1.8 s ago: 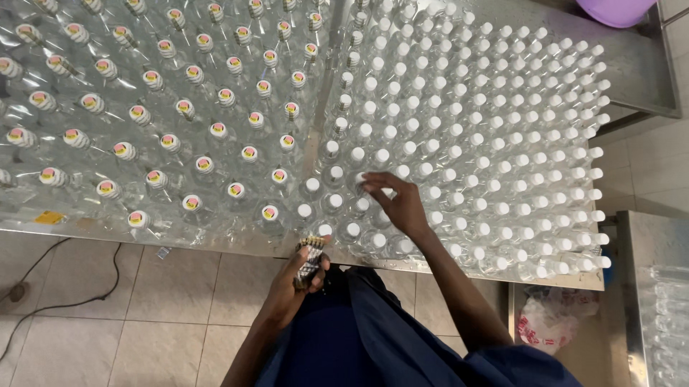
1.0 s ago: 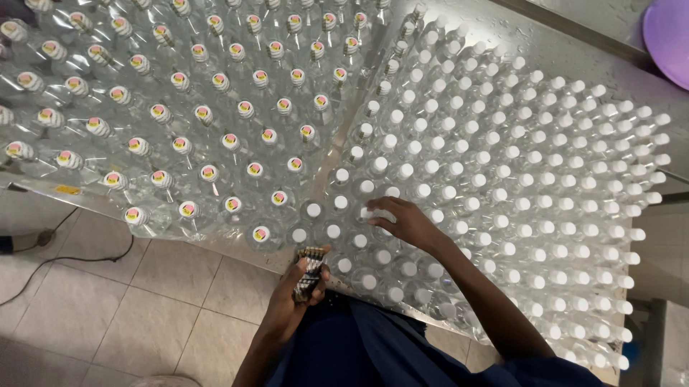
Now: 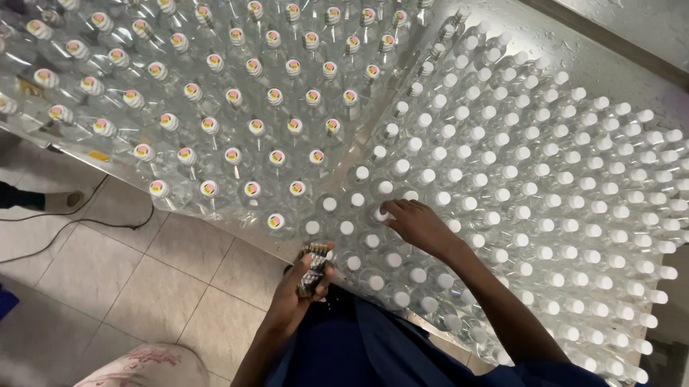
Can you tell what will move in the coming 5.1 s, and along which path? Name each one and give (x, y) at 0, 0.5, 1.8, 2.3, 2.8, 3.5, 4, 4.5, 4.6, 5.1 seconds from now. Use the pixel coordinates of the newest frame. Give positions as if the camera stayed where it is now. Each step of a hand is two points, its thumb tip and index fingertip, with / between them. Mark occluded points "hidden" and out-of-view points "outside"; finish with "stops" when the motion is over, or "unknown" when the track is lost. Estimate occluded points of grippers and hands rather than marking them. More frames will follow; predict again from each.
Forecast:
bundle of black and gold bottle seals: (313, 270) (306, 284) (299, 269) (296, 269) (296, 269) (298, 292) (287, 283) (296, 269) (298, 264) (308, 259)
clear plastic neck seal: hidden (314, 255) (384, 177) (387, 184) (387, 183) hidden hidden hidden hidden hidden
clear plastic neck seal: hidden hidden hidden hidden hidden hidden (351, 234) (404, 160) stops
left hand: (308, 254)/(332, 244) (303, 260)/(332, 256) (296, 253)/(321, 245) (293, 255)/(319, 244) (291, 255)/(316, 246) (299, 276)/(320, 283) (287, 269)/(317, 264) (293, 252)/(320, 248) (296, 248)/(323, 245) (306, 243)/(331, 240)
right hand: (387, 222)/(385, 213) (316, 267)/(311, 239) (386, 178)/(383, 169) (390, 194)/(389, 190) (393, 197)/(389, 184) (309, 275)/(311, 255) (359, 240)/(356, 232) (408, 158)/(404, 150) (408, 164)/(405, 154) (405, 170)/(405, 170)

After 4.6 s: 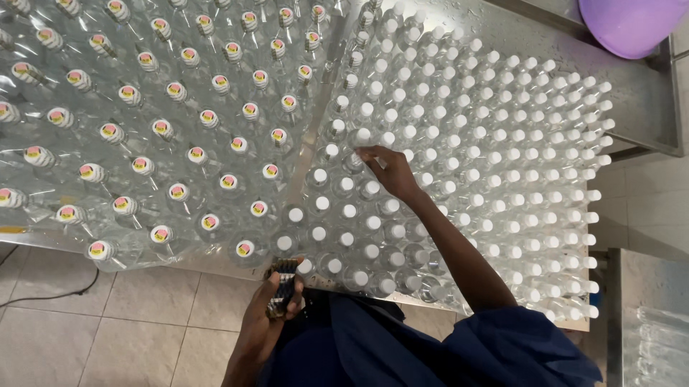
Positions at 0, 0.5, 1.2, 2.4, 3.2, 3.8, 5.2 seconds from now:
bundle of black and gold bottle seals: (282, 287) (291, 279) (303, 274) (313, 278) (311, 268) (303, 280) (392, 364)
left hand: (276, 273)/(302, 261) (285, 265)/(309, 253) (299, 257)/(325, 247) (309, 262)/(333, 252) (307, 253)/(330, 244) (299, 265)/(321, 255) (387, 375)/(416, 337)
right hand: (364, 159)/(358, 150) (362, 165)/(362, 166) (329, 243)/(321, 219) (368, 126)/(364, 119) (366, 143)/(364, 136) (384, 214)/(378, 203) (450, 309)/(452, 308)

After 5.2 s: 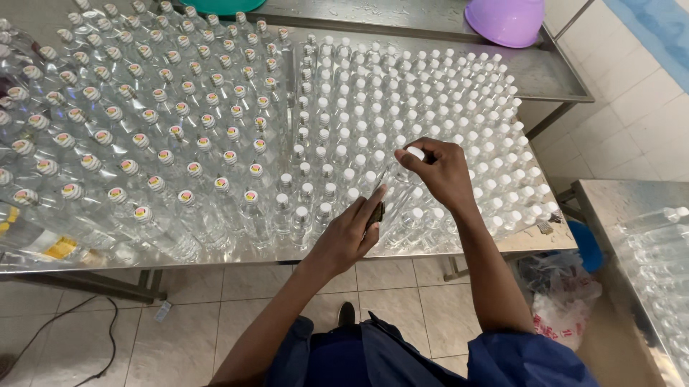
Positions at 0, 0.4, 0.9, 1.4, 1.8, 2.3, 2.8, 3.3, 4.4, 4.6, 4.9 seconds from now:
bundle of black and gold bottle seals: (376, 214) (390, 224) (375, 243) (366, 233) (364, 219) (393, 230) (346, 203) (297, 250) (319, 267) (310, 282) (277, 310)
clear bottle with white cap: (397, 187) (384, 185) (386, 192) (383, 199) (382, 196) (382, 198) (390, 221) (377, 231) hidden hidden hidden
clear plastic neck seal: hidden hidden hidden hidden hidden hidden hidden hidden hidden (316, 259) (291, 259)
left hand: (375, 224)/(385, 187) (387, 237)/(395, 201) (378, 255)/(381, 216) (365, 242)/(370, 204) (364, 232)/(367, 196) (393, 242)/(399, 209) (348, 194)/(377, 182) (294, 243)/(321, 231) (320, 251)/(332, 254) (310, 266)/(325, 269) (272, 299)/(292, 288)
right hand: (398, 154)/(402, 159) (389, 156)/(395, 161) (390, 161)/(394, 167) (386, 174)/(390, 170) (383, 175)/(386, 172) (386, 170)/(389, 169) (411, 200)/(393, 191) (378, 227)/(374, 212) (324, 248)/(318, 234) (317, 263)/(312, 250) (287, 265)/(281, 256)

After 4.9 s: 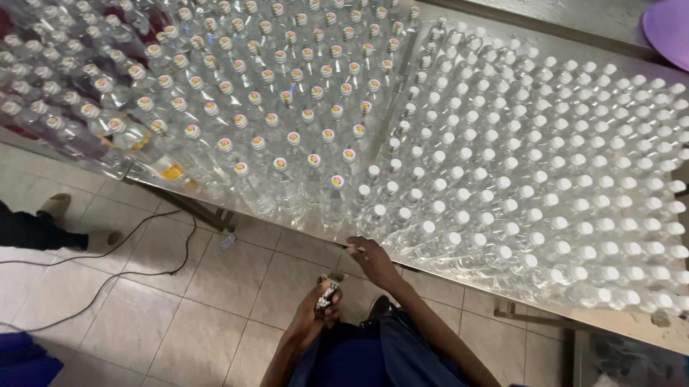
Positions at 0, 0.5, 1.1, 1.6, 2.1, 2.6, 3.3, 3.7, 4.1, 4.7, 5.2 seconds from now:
bundle of black and gold bottle seals: (327, 293) (280, 308) (313, 293) (328, 282) (328, 260) (344, 235) (355, 224) (356, 221) (356, 221) (355, 224) (362, 213)
clear plastic neck seal: (352, 247) (316, 226) hidden hidden hidden hidden hidden hidden hidden hidden hidden
clear plastic neck seal: hidden hidden hidden (351, 257) (453, 134) (433, 84) (437, 92) (438, 93) (439, 94) (435, 97) (438, 90)
left hand: (326, 282)/(346, 278) (274, 297)/(294, 285) (313, 276)/(332, 276) (330, 265)/(347, 275) (328, 247)/(347, 242) (339, 221)/(355, 218) (350, 211)/(365, 206) (351, 207)/(366, 205) (351, 207)/(365, 204) (349, 211)/(363, 207) (358, 202)/(373, 198)
right hand: (348, 252)/(344, 241) (313, 250)/(305, 228) (321, 276)/(322, 253) (354, 259)/(355, 243) (457, 138)/(455, 126) (435, 83)/(430, 80) (442, 93)/(437, 89) (440, 98)/(438, 92) (438, 98)/(441, 97) (436, 104)/(435, 95) (440, 100)/(437, 95)

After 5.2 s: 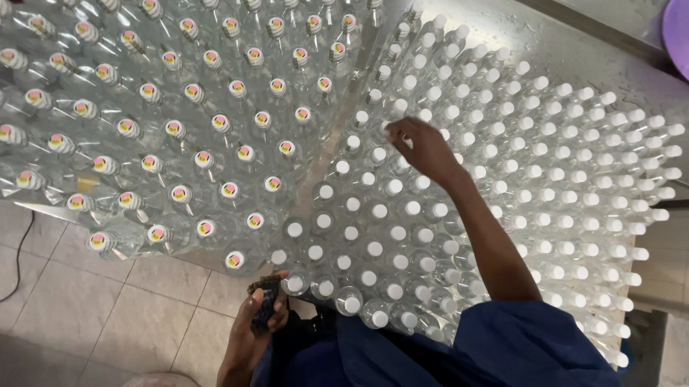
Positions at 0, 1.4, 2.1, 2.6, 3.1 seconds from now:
bundle of black and gold bottle seals: (265, 303) (221, 368) (233, 306) (242, 297) (250, 288)
clear plastic neck seal: hidden (241, 325) (412, 133) (403, 95) (399, 106)
left hand: (258, 291)/(285, 274) (222, 354)/(254, 350) (227, 293)/(260, 280) unknown
right hand: (388, 142)/(385, 133) (241, 341)/(238, 316) (412, 136)/(417, 124) (406, 96)/(401, 88) (399, 112)/(400, 104)

